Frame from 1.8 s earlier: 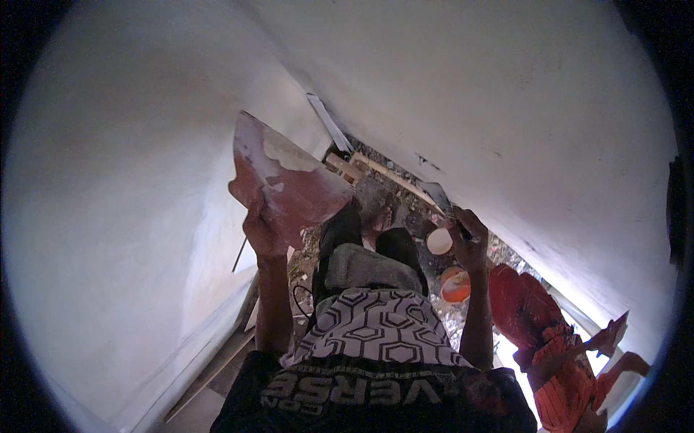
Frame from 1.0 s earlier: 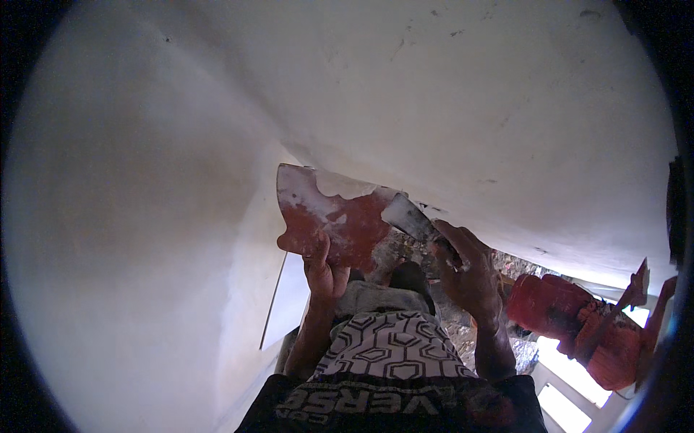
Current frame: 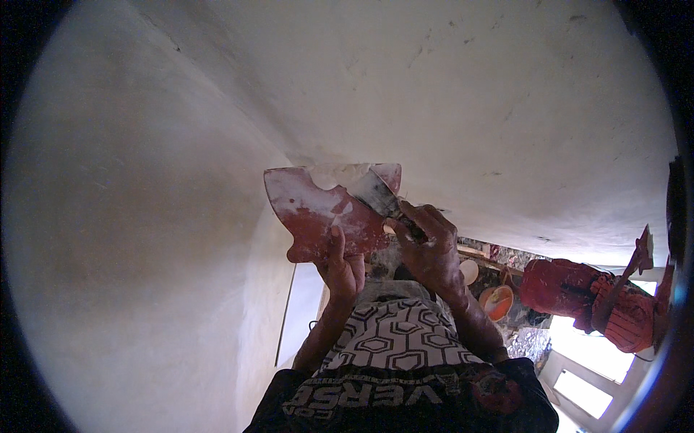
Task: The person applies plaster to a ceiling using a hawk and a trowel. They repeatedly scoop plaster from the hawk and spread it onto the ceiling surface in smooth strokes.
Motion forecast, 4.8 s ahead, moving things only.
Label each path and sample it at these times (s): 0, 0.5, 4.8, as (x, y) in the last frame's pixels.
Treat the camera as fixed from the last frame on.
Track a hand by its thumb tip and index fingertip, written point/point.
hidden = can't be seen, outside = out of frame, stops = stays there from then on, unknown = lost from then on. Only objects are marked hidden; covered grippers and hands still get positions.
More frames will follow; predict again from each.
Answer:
wide red plastering hawk: (332, 210) (342, 208) (326, 189)
putty knife with dark handle: (388, 206) (403, 188) hidden
left hand: (333, 233)/(320, 215) (344, 233)/(327, 213) (288, 209)/(304, 190)
right hand: (398, 226)/(403, 206) (431, 203)/(420, 184) unknown

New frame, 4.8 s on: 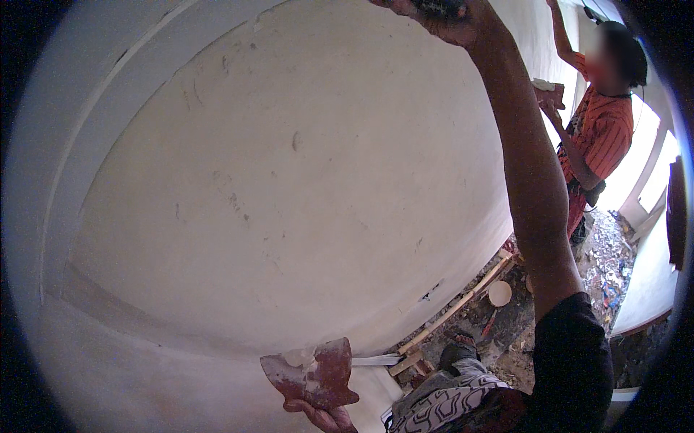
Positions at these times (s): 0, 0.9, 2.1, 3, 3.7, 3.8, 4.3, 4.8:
putty knife with dark handle: (434, 6) (448, 1) (421, 3) hidden (377, 60) (365, 59) (301, 70) (335, 66)
left hand: (294, 402)/(301, 384) (289, 403)/(296, 383) (281, 412)/(288, 387) (287, 410)/(289, 384) (285, 408)/(291, 388) (287, 408)/(292, 389) (288, 414)/(294, 392) (288, 415)/(295, 391)
right hand: outside outside outside outside (377, 29)/(369, 32) (368, 26)/(359, 30) (304, 55)/(300, 52) (339, 53)/(326, 53)

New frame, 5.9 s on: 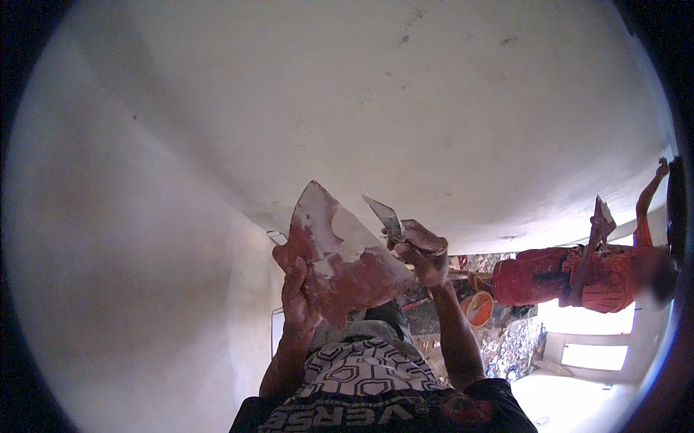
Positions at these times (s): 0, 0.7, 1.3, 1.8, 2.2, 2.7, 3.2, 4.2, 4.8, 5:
wide red plastering hawk: (338, 260) (336, 256) (309, 233) (303, 224) (304, 225) (309, 222) (315, 220) hidden (311, 219) hidden
putty knife with dark handle: (390, 224) (389, 244) (397, 250) (356, 250) (351, 244) (358, 221) (347, 224) (592, 60) (630, 68) hidden
left hand: (293, 265)/(309, 246) (291, 261)/(305, 242) (280, 255)/(285, 233) (283, 259)/(272, 233) (287, 262)/(279, 237) (307, 259)/(296, 234) (302, 256)/(305, 227) unknown
right hand: (397, 247)/(394, 233) (396, 250)/(393, 238) (422, 275)/(418, 254) (378, 268)/(371, 254) (372, 261)/(365, 247) (400, 224)/(385, 208) (382, 239)/(368, 213) (606, 62)/(588, 51) (615, 30)/(604, 35) unknown

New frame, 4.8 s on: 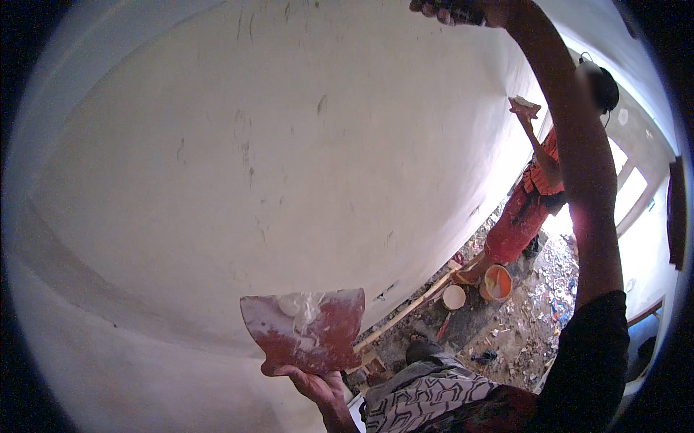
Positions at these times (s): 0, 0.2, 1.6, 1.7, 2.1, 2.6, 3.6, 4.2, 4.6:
wide red plastering hawk: (305, 329) hidden (309, 327) (309, 326) (308, 327) (307, 327) (308, 331) (308, 329) (319, 317)
putty knife with dark handle: (447, 9) (473, 7) hidden hidden hidden (434, 39) (359, 32) (390, 59) (360, 232)
right hand: outside/(409, 5) outside outside outside outside (435, 40)/(433, 26) (354, 38)/(364, 23) (400, 62)/(386, 45) (381, 249)/(370, 232)

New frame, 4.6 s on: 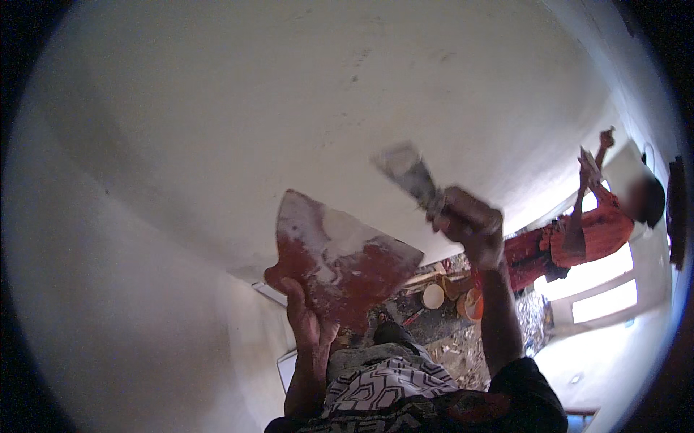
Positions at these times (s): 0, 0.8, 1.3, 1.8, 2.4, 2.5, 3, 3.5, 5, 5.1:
wide red plastering hawk: (338, 260) (355, 277) (354, 286) (353, 290) (338, 275) (335, 269) (326, 248) (330, 246) (339, 237) (339, 240)
putty knife with dark handle: (425, 193) (388, 251) (402, 253) (407, 255) (416, 256) (436, 237) (383, 244) (378, 246) (367, 248) (369, 242)
left hand: (283, 285)/(308, 256) (298, 293)/(321, 266) (295, 296)/(319, 271) (298, 301)/(321, 275) (288, 296)/(311, 267) (289, 295)/(305, 264) (302, 293)/(302, 257) (332, 286)/(324, 265) (321, 274)/(331, 267) (320, 274)/(328, 269)
right hand: (438, 217)/(433, 197) (386, 272)/(387, 254) (411, 268)/(412, 260) (414, 271)/(415, 259) (421, 267)/(416, 256) (445, 252)/(440, 241) (426, 283)/(400, 258) (414, 288)/(393, 258) (392, 254)/(380, 243) (390, 249)/(378, 239)

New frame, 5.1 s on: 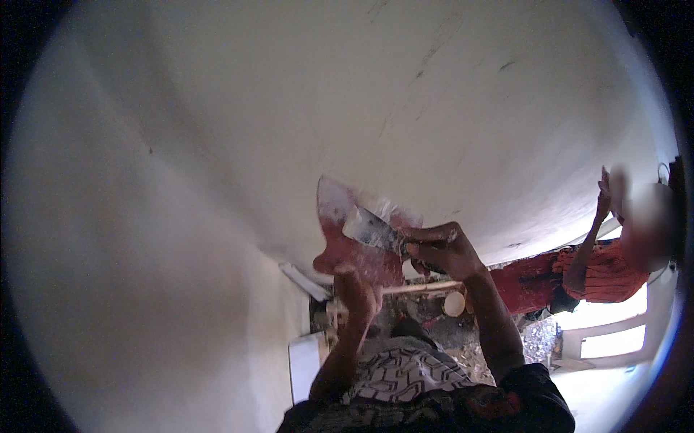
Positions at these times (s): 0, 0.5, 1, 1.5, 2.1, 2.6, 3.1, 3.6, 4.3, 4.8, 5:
wide red plastering hawk: (361, 234) (319, 236) (316, 236) (313, 239) (317, 239) (316, 237) (300, 244) (289, 248) (295, 243) (299, 240) (291, 247)
putty knife with dark handle: (388, 239) (534, 52) (564, 33) (560, 44) (555, 54) (549, 47) (541, 37) (495, 15) (525, 38) (566, 38) (551, 33)
left hand: (337, 265)/(346, 261) (276, 271)/(291, 238) (272, 270)/(290, 235) (270, 274)/(286, 237) (276, 274)/(289, 239) (276, 272)/(289, 236) (264, 280)/(273, 248) (256, 285)/(262, 254) unknown
right hand: (408, 250)/(398, 238) (552, 55)/(530, 38) (572, 22)/(553, 20) outside (569, 50)/(555, 38) (548, 51)/(551, 40) (543, 36)/(539, 29) (503, 8)/(498, 2) (539, 40)/(521, 23) (567, 16)/(549, 18) (540, 1)/(520, 3)

